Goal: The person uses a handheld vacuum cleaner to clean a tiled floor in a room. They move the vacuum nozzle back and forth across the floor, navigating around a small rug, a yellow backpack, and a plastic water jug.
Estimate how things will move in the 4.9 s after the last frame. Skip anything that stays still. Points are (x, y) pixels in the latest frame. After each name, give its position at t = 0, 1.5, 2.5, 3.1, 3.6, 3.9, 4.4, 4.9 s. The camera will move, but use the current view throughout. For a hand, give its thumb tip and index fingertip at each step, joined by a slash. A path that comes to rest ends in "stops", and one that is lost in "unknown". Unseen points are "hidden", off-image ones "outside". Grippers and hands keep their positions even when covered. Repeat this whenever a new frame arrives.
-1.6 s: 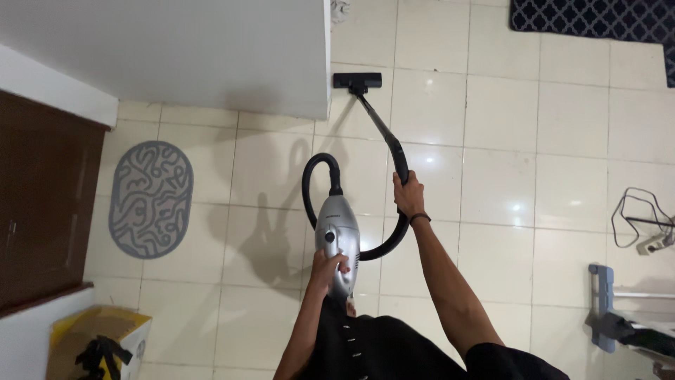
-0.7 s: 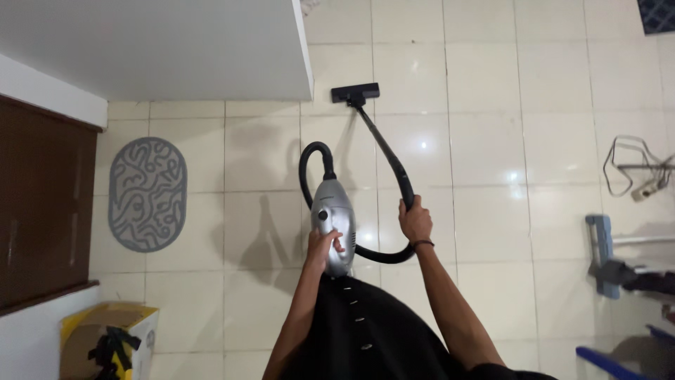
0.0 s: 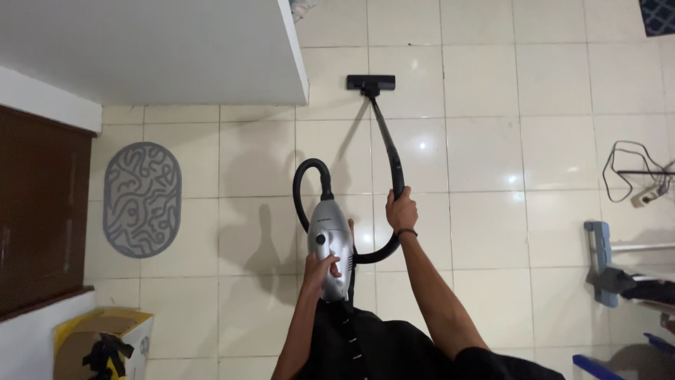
silver handheld vacuum cleaner with black hose and nozzle: (330, 237) (330, 229) (331, 214) (332, 225) (340, 240) (343, 233) (341, 215) (342, 216)
left hand: (337, 257)/(335, 256) (339, 247)/(334, 245) (338, 234)/(334, 233) (338, 244)/(334, 247) (345, 260)/(341, 260) (349, 253)/(345, 251) (349, 235)/(345, 234) (349, 235)/(344, 237)
right hand: (390, 189)/(402, 190) (395, 217)/(407, 218) (401, 158)/(413, 160) (405, 207)/(418, 207) (406, 232)/(419, 232) (403, 213)/(416, 213) (404, 166)/(418, 167) (418, 196)/(432, 198)

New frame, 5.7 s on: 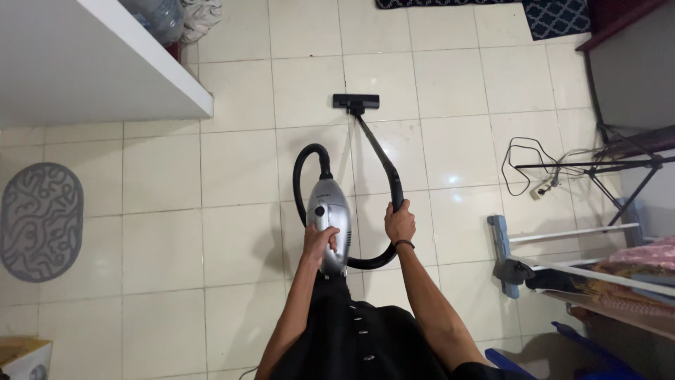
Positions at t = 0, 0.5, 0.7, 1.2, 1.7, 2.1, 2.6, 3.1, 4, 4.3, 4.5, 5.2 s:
silver handheld vacuum cleaner with black hose and nozzle: (329, 213) (323, 195) (319, 179) (321, 120) (316, 77) (315, 51) (311, 39) (304, 43) (312, 68) (285, 83) (279, 89) (283, 95)
left hand: (338, 228)/(334, 232) (331, 210)/(327, 210) (329, 192)/(326, 193) (329, 129)/(326, 131) (325, 82)/(321, 84) (323, 55)/(317, 57) (319, 43)/(315, 46) (313, 50)/(308, 53) (319, 75)/(315, 77) (293, 90)/(290, 94) (287, 95)/(284, 99) (294, 102)/(291, 104)
right hand: (389, 205)/(400, 208) (388, 153)/(399, 155) (383, 139)/(394, 140) (381, 94)/(393, 93) (371, 38)/(383, 36) (371, 9)/(384, 9) outside (375, 8)/(382, 12) (375, 67)/(383, 66) (359, 34)/(368, 33) (356, 34)/(364, 33) (341, 76)/(351, 77)

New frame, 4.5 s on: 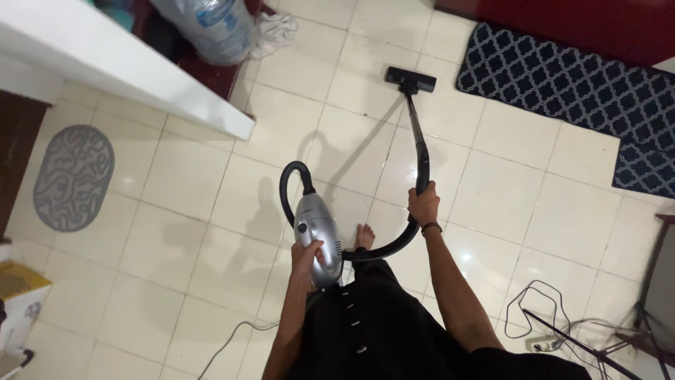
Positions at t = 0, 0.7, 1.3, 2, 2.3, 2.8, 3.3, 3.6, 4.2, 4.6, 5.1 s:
silver handheld vacuum cleaner with black hose and nozzle: (316, 229) (319, 236) (310, 219) (324, 162) (332, 152) (328, 147) (329, 145) (327, 149) (317, 179) (311, 183) (311, 181)
left hand: (322, 241)/(318, 242) (327, 250)/(324, 249) (314, 230)/(311, 231) (330, 174)/(326, 175) (338, 165)/(332, 166) (331, 162)/(325, 164) (334, 160)/(328, 162) (331, 164)/(326, 165) (319, 190)/(314, 191) (314, 196)/(310, 196) (314, 194)/(311, 196)
right hand: (412, 190)/(422, 189) (384, 231)/(395, 232) (379, 178)/(385, 188) (396, 132)/(407, 139) (404, 126)/(413, 133) (422, 92)/(429, 98) (428, 82)/(434, 90) (415, 112)/(422, 119) (384, 181)/(391, 188) (387, 169)/(394, 175) (398, 148)/(403, 152)

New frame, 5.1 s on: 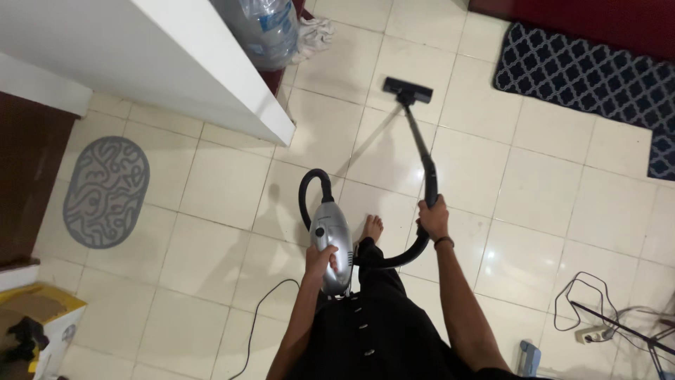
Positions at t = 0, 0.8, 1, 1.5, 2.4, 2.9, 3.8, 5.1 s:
silver handheld vacuum cleaner with black hose and nozzle: (332, 234) (324, 236) (321, 228) (326, 224) (328, 223) (328, 224) (334, 178) (341, 125)
left hand: (335, 248)/(332, 249) (331, 250)/(326, 248) (329, 241)/(324, 243) (330, 238)/(327, 242) (335, 238)/(332, 238) (330, 241)/(327, 243) (338, 192)/(333, 195) (341, 137)/(338, 141)
right hand: (421, 202)/(427, 205) (392, 191)/(401, 192) (399, 163)/(408, 163) (403, 142)/(409, 143) (379, 195)/(389, 195) (383, 170)/(395, 168) (390, 164)/(403, 162) (438, 42)/(447, 40)

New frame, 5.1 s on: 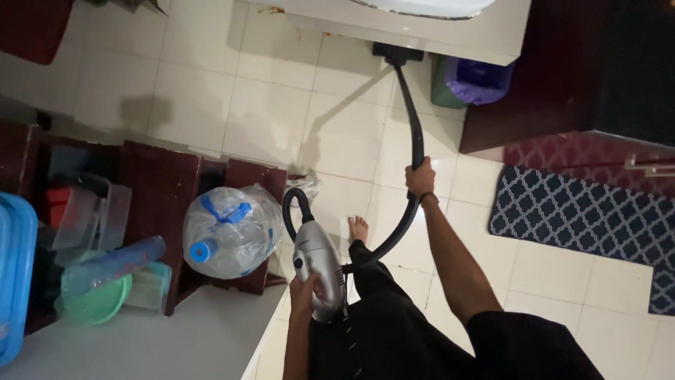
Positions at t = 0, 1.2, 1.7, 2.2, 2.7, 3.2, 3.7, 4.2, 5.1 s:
silver handheld vacuum cleaner with black hose and nozzle: (317, 260) (317, 280) (317, 260) (312, 181) (315, 136) (306, 173) (314, 213) (317, 192) (305, 137)
left hand: (317, 275)/(315, 278) (323, 290)/(320, 295) (322, 273)/(320, 279) (320, 190)/(318, 193) (327, 145)/(325, 151) (318, 181)/(315, 184) (324, 218)/(320, 222) (326, 198)/(324, 201) (313, 141)/(313, 147)
right hand: (409, 168)/(418, 164) (389, 238)/(399, 233) (399, 165)/(406, 161) (385, 142)/(394, 139) (362, 118)/(370, 117) (368, 122)/(375, 119) (382, 208)/(389, 202) (373, 153)/(379, 148) (368, 116)/(373, 111)

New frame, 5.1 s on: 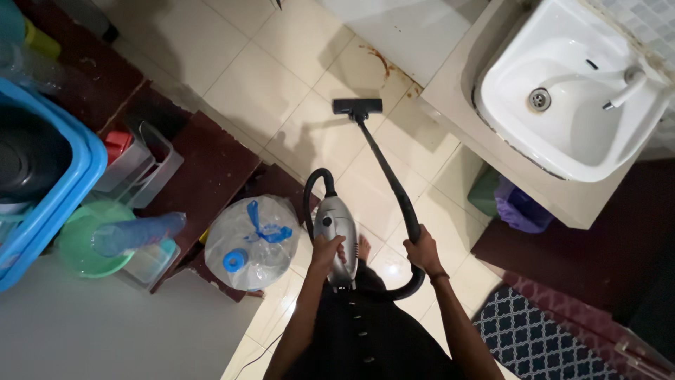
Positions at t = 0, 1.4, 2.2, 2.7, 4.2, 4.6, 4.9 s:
silver handheld vacuum cleaner with black hose and nozzle: (336, 228) (349, 223) (326, 181) (327, 177) (325, 242) (328, 282) (327, 310)
left hand: (343, 237)/(340, 240) (362, 232)/(356, 230) (337, 186)/(328, 186) (340, 181)/(337, 183) (336, 250)/(329, 247) (336, 292)/(330, 291) (336, 324)/(328, 321)
right hand: (406, 242)/(412, 237) (400, 180)/(406, 174) (365, 109)/(369, 101) (350, 132)/(352, 123) (374, 234)/(377, 222) (382, 303)/(386, 289) (360, 277)/(367, 263)

